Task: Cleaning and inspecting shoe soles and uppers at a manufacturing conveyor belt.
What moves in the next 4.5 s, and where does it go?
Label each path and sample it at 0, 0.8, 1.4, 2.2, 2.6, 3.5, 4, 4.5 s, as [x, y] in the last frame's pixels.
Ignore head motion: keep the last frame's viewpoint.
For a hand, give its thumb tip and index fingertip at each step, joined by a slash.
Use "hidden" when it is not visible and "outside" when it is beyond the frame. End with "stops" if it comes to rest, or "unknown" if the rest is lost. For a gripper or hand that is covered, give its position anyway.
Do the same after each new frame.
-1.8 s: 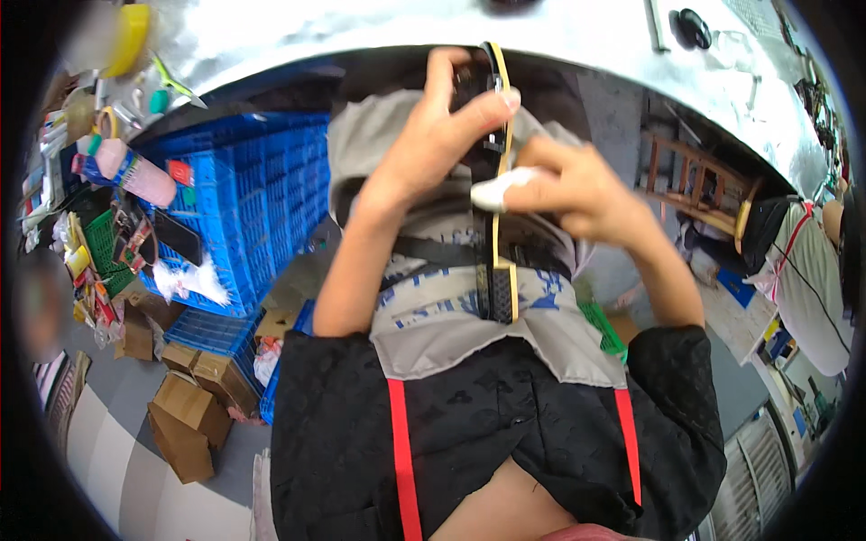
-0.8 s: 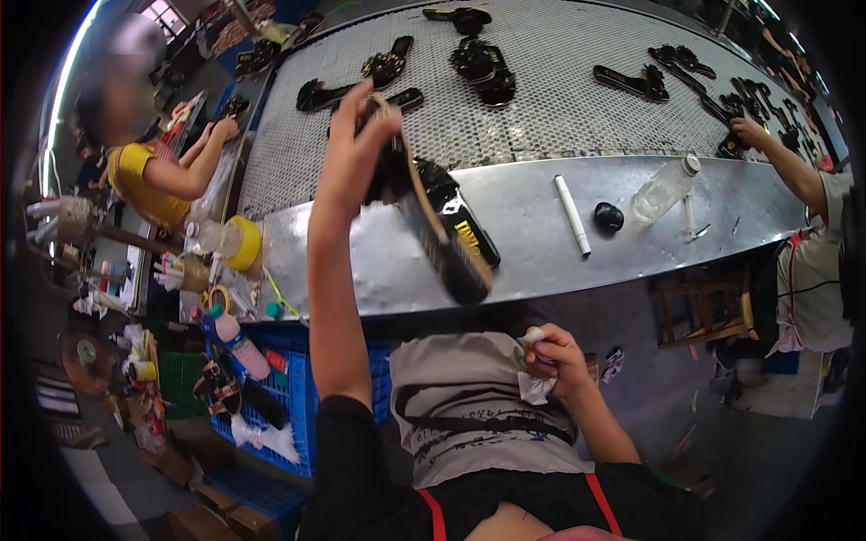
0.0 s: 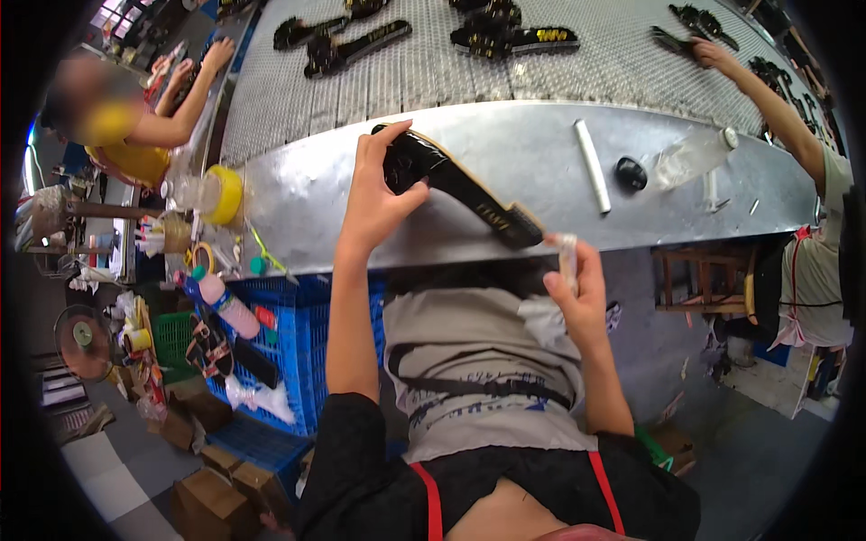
black flower sandal with tan sole: [453, 183] [480, 326] [476, 330] [495, 330] [501, 329] [497, 307] [486, 299] [506, 314]
white wiping cloth: [563, 277] [514, 327] [502, 345] [476, 270] [491, 287] [521, 328] [503, 309] [550, 293]
left hand: [421, 182]/[409, 127] [469, 308]/[448, 230] [458, 304]/[461, 231] [478, 299]/[484, 239] [483, 309]/[489, 247] [493, 319]/[498, 281] [490, 313]/[499, 278] [493, 301]/[497, 257]
right hand: [542, 281]/[557, 247] [498, 364]/[504, 315] [494, 368]/[491, 336] [503, 293]/[478, 275] [515, 313]/[489, 291] [532, 350]/[513, 320] [527, 337]/[505, 308] [544, 313]/[542, 278]

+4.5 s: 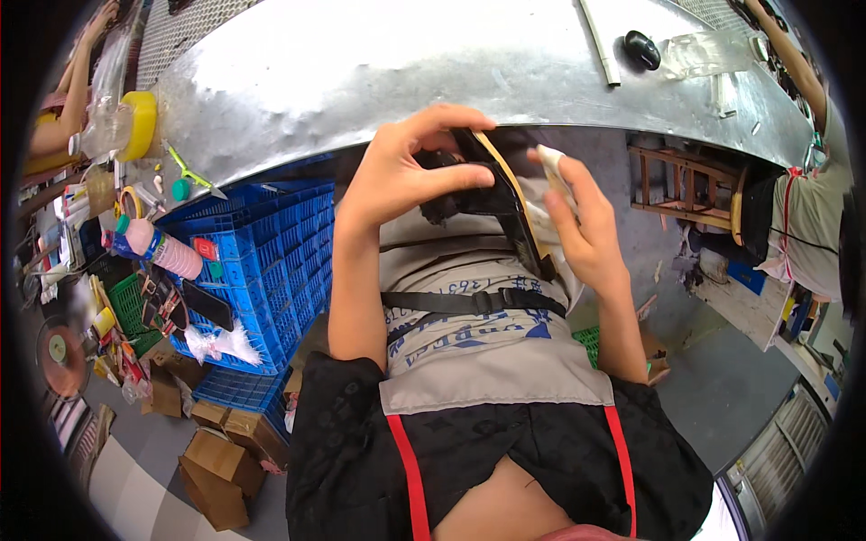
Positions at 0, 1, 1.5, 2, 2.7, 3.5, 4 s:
black flower sandal with tan sole: [498, 200] [472, 223] [449, 247] [450, 248] [454, 252] [446, 253] [442, 253]
white wiping cloth: [555, 176] [564, 207] [459, 256] [464, 274] [509, 284] [493, 274] [464, 247]
left hand: [483, 183]/[486, 125] [402, 83]/[445, 117] [362, 134]/[410, 143] [373, 144]/[408, 163] [377, 147]/[401, 159] [362, 150]/[379, 175] [368, 148]/[378, 185]
right hand: [547, 201]/[544, 156] [564, 234]/[552, 192] [508, 257]/[457, 258] [504, 274]/[465, 271] [545, 300]/[512, 286] [538, 305]/[494, 281] [508, 277]/[466, 256]

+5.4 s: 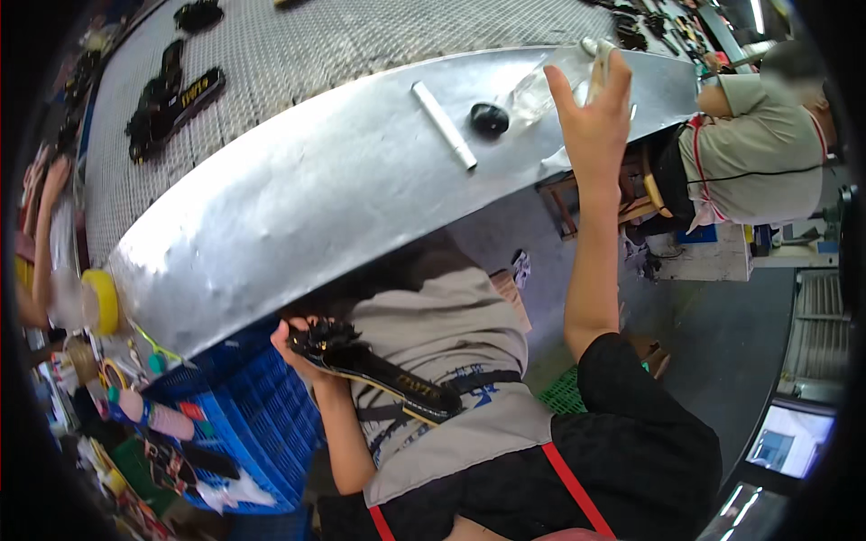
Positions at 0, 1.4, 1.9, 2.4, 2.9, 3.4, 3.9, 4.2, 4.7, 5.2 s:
black flower sandal with tan sole: [372, 371] [371, 348] [390, 346] [398, 346] [400, 350] [404, 355] [404, 351] [399, 350] [387, 353] [326, 394]
white wiping cloth: [595, 74] [617, 69] [400, 349] [408, 343] [436, 347] [442, 367] [430, 357] [425, 359] [425, 366] [412, 377]
clear plastic bottle: [541, 92] [570, 93] [537, 90] stops
left hand: [277, 321]/[301, 334] [291, 291]/[306, 271] [308, 291]/[327, 297] [312, 286]/[334, 305] [310, 286]/[333, 293] [307, 289]/[330, 293] [311, 288]/[333, 297] [313, 289]/[333, 301] [306, 287]/[321, 308] [257, 346]/[270, 354]
right hand: [561, 72]/[606, 52] [601, 79]/[615, 65] [436, 339]/[399, 349] [452, 334]/[411, 347] [458, 339]/[426, 347] [480, 367]/[441, 367] [475, 368]/[433, 363] [471, 367]/[429, 363] [464, 370]/[422, 367] [422, 402]/[406, 376]

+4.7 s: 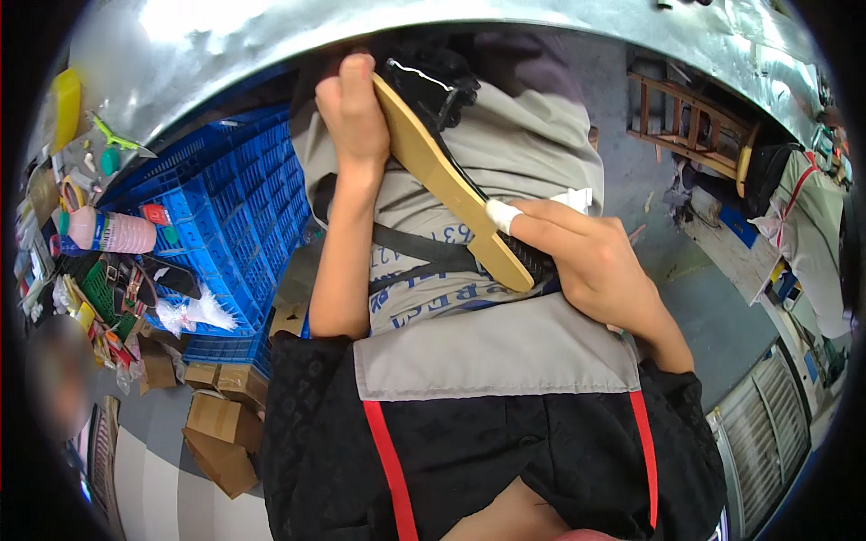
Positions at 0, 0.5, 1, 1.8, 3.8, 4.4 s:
black flower sandal with tan sole: [447, 173] [364, 193] hidden hidden hidden hidden
white wiping cloth: [503, 214] [473, 219] outside outside outside outside
left hand: [360, 52]/[370, 86] [259, 128]/[276, 139] unknown
right hand: [547, 240]/[502, 216] [473, 257]/[463, 214] unknown

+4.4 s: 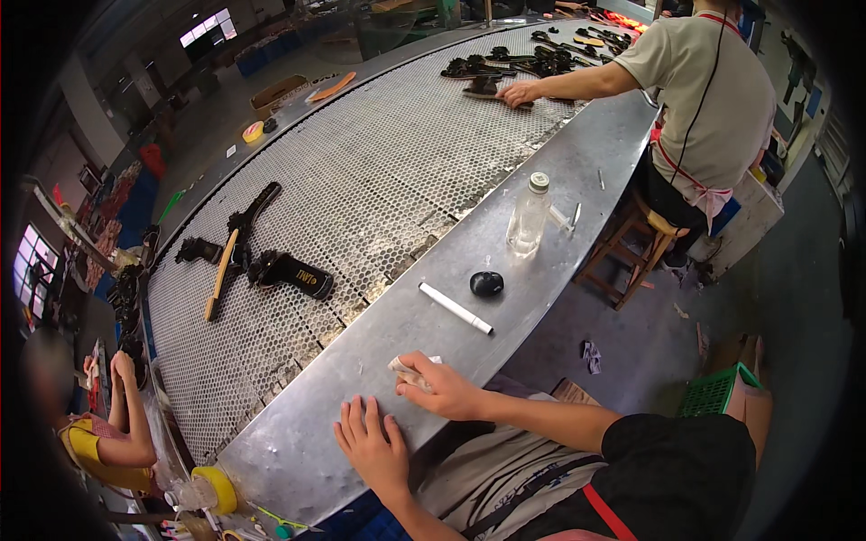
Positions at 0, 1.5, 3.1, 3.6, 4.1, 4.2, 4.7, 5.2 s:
black flower sandal with tan sole: hidden [408, 118] [464, 101] [438, 92] [416, 121] [429, 113] [419, 258] [497, 467]
white wiping cloth: [410, 372] [424, 363] [441, 136] [449, 126] [416, 167] [427, 159] [435, 266] [522, 466]
left hand: [386, 422]/[371, 404] [395, 409]/[380, 391] [418, 427]/[402, 415] [425, 411]/[410, 404] [423, 391]/[407, 370] [427, 383]/[412, 364] [382, 397]/[366, 371] [411, 396]/[442, 411]
right hand: [402, 391]/[398, 367] [422, 373]/[416, 354] [428, 101]/[432, 89] [435, 103]/[443, 88] [404, 130]/[423, 111] [399, 134]/[419, 114] [427, 292]/[420, 255] [549, 470]/[519, 465]

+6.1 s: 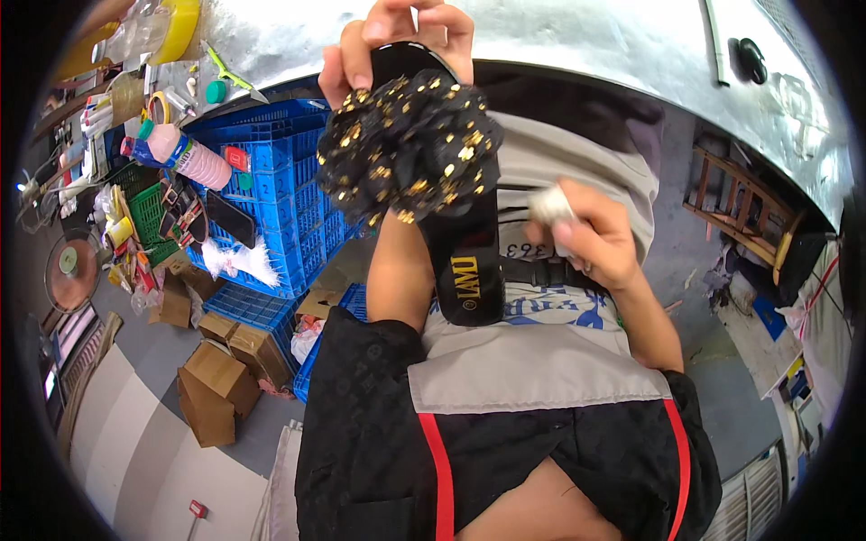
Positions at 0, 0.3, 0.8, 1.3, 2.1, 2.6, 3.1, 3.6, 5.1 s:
black flower sandal with tan sole: [436, 189] [418, 191] [396, 209] [395, 228] [392, 236] [419, 215] [411, 211] [408, 219] [430, 208]
white wiping cloth: [549, 207] [514, 228] [465, 260] [401, 164] [418, 173] [571, 69] [506, 139] [455, 163] [509, 137]
left hand: [333, 48]/[363, 82] [311, 79]/[380, 25] [313, 128]/[322, 102] [326, 151]/[336, 111] [350, 169]/[345, 124] [383, 134]/[380, 87] [352, 139]/[359, 86] [367, 148]/[369, 94] [402, 158]/[396, 83]
right hand: [556, 244]/[533, 219] [530, 297]/[489, 190] [490, 298]/[471, 274] [483, 183]/[411, 161] [511, 204]/[423, 174] [603, 110]/[540, 59] [517, 175]/[487, 143] [483, 183]/[450, 162] [517, 169]/[495, 147]

